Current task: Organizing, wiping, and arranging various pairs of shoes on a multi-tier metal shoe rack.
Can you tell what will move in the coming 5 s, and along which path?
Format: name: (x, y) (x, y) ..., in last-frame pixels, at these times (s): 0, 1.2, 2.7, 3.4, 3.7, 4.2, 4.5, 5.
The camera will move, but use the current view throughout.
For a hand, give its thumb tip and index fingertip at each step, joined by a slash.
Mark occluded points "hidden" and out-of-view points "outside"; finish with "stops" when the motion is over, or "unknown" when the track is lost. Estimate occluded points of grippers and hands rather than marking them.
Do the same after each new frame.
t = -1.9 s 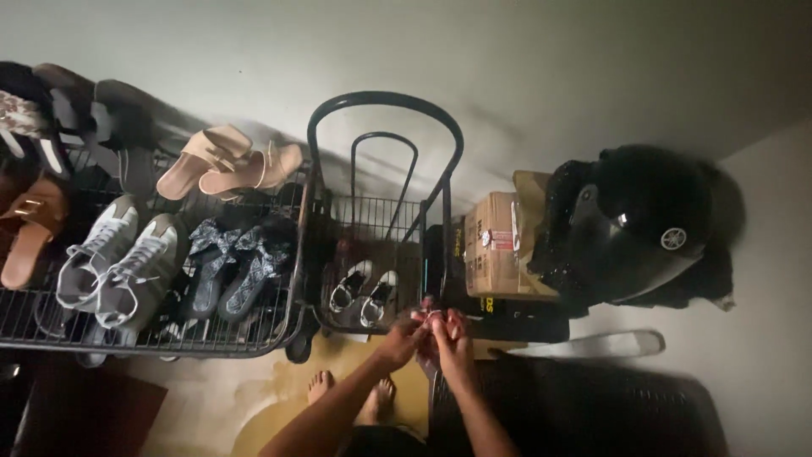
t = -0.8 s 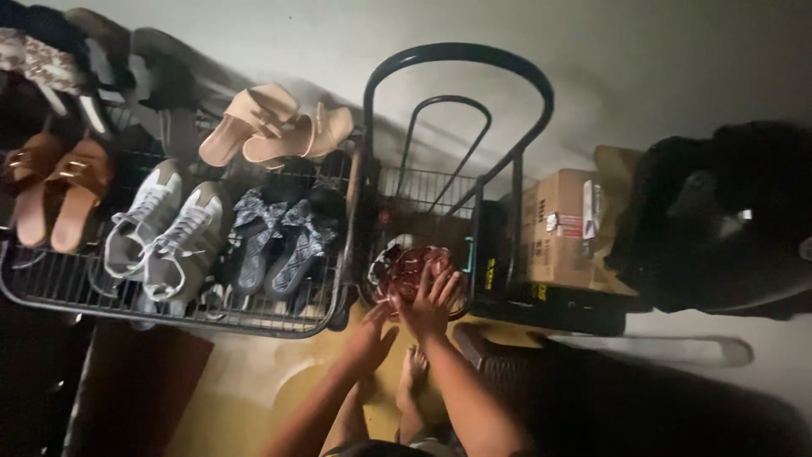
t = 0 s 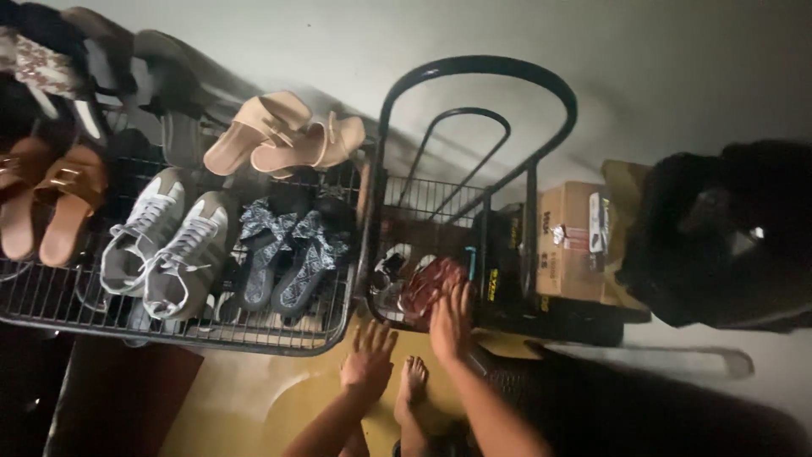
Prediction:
red and white patterned cloth: (433, 287) (380, 291) (375, 260) (359, 226) (349, 289) (342, 235) (382, 197) (422, 132)
left hand: (390, 366)/(392, 332) (389, 364)/(386, 328) (351, 287)/(362, 276) (339, 306)/(347, 271) (313, 313)/(326, 301) (317, 301)/(327, 275) (339, 272)/(352, 249) (387, 244)/(402, 229)
right hand: (436, 301)/(446, 284) (383, 304)/(379, 296) (363, 285)/(377, 271) (354, 241)/(373, 224) (357, 302)/(367, 291) (344, 250)/(353, 237) (393, 201)/(404, 188) (420, 144)/(421, 122)

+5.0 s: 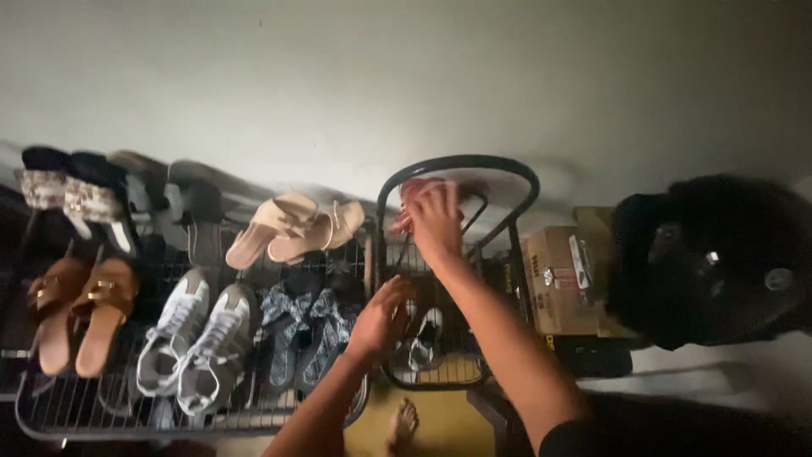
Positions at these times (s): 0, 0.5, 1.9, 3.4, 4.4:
red and white patterned cloth: (419, 203) (408, 242) (482, 206) (440, 387) (437, 456)
pair of black patterned bow sandals: (302, 336) (302, 336) (302, 336) (313, 302) (297, 316)
left hand: (400, 308)/(412, 292) (419, 288)/(418, 289) (420, 293)/(414, 287) (314, 334)/(308, 328) (295, 334)/(287, 325)
right hand: (418, 213)/(417, 195) (411, 267)/(407, 251) (504, 213)/(508, 199) (441, 385)/(449, 386) (440, 456)/(450, 428)

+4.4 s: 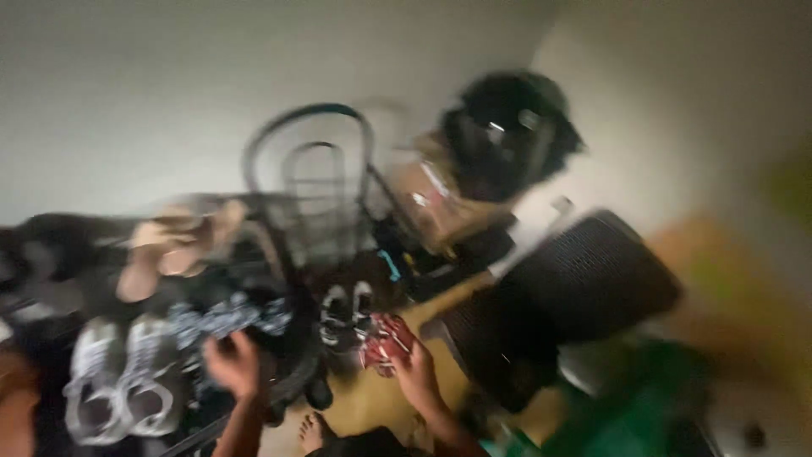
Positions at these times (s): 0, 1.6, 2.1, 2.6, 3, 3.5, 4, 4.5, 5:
red and white patterned cloth: (386, 344) hidden hidden (510, 337) (405, 325) (286, 357) (297, 368) stops
pair of black patterned bow sandals: (231, 322) (510, 354) (525, 341) (511, 337) stops
white and grey sneaker: (96, 381) (96, 381) (96, 381) (96, 381) (96, 381) (96, 381) (96, 381) (129, 388) (124, 403)
white and grey sneaker: (152, 377) (152, 377) (152, 377) (152, 377) (152, 377) (152, 377) (152, 377) (189, 381) (203, 397)
left hand: (234, 331)/(223, 329) (531, 359)/(525, 353) (537, 350)/(537, 348) (509, 316)/(519, 328) (403, 340)/(400, 334) (249, 395)/(255, 377) (153, 456)/(140, 446) outside/(117, 442) outside

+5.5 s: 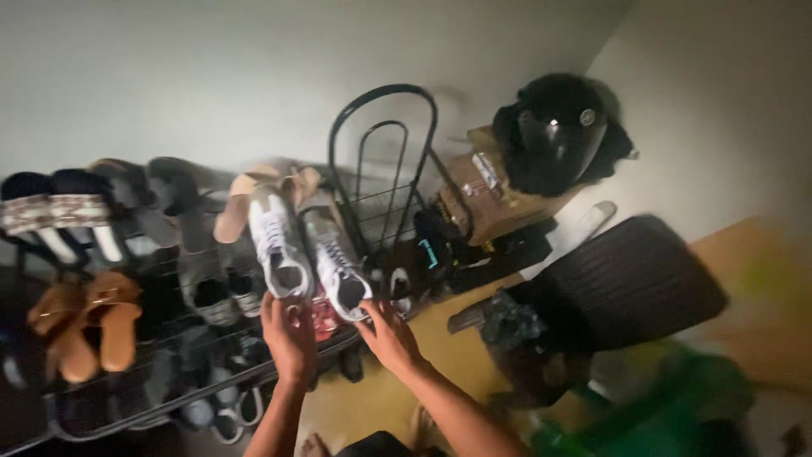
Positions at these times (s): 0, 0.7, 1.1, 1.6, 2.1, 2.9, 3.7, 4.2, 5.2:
red and white patterned cloth: (325, 317) (325, 317) (325, 317) (325, 317) (325, 317) (325, 317) (325, 317) (325, 317) (343, 292)
white and grey sneaker: (279, 244) (495, 261) (537, 296) (421, 240) (403, 236) (403, 232) (396, 227) stops
white and grey sneaker: (336, 263) (518, 289) (555, 330) (458, 243) (433, 236) (430, 232) (422, 222) stops
beige slide sandal: (244, 201) (244, 201) (244, 201) (244, 201) (244, 201) (244, 201) (244, 201) (246, 218) (273, 230)
left hand: (305, 305)/(295, 295) (516, 285)/(512, 269) (535, 317)/(534, 304) (445, 264)/(436, 248) (429, 255)/(426, 237) (433, 256)/(418, 240) (339, 223)/(338, 217) (252, 205)/(252, 206) (258, 219)/(271, 224)
right hand: (358, 323)/(364, 303) (527, 321)/(537, 312) (544, 357)/(554, 351) (473, 276)/(483, 263) (454, 254)/(453, 240) (443, 259)/(446, 236) (335, 222)/(331, 211) (289, 223)/(288, 225) (366, 253)/(362, 259)

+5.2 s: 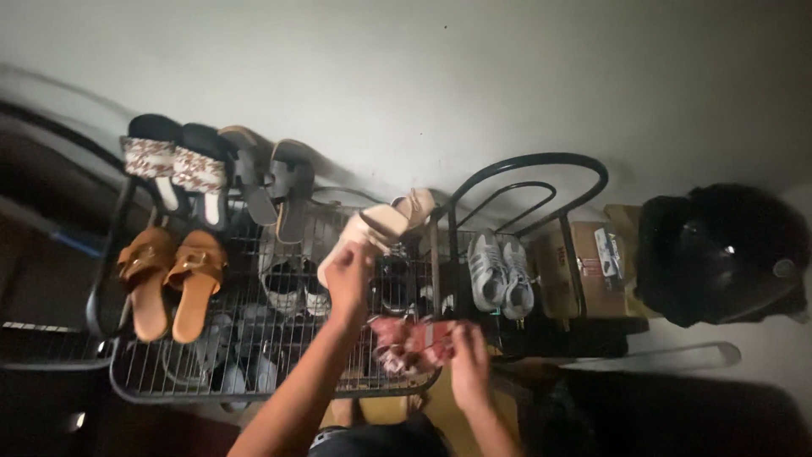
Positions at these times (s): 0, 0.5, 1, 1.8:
red and white patterned cloth: (412, 344) (419, 327) (422, 327) (441, 356)
beige slide sandal: (363, 244) (356, 332) (360, 335) (387, 329)
left hand: (359, 246)/(370, 254) (389, 327)/(378, 330) (382, 331)/(377, 327) (389, 316)/(398, 316)
right hand: (460, 329)/(451, 329) (404, 357)/(403, 333) (415, 362)/(402, 334) (452, 370)/(464, 362)

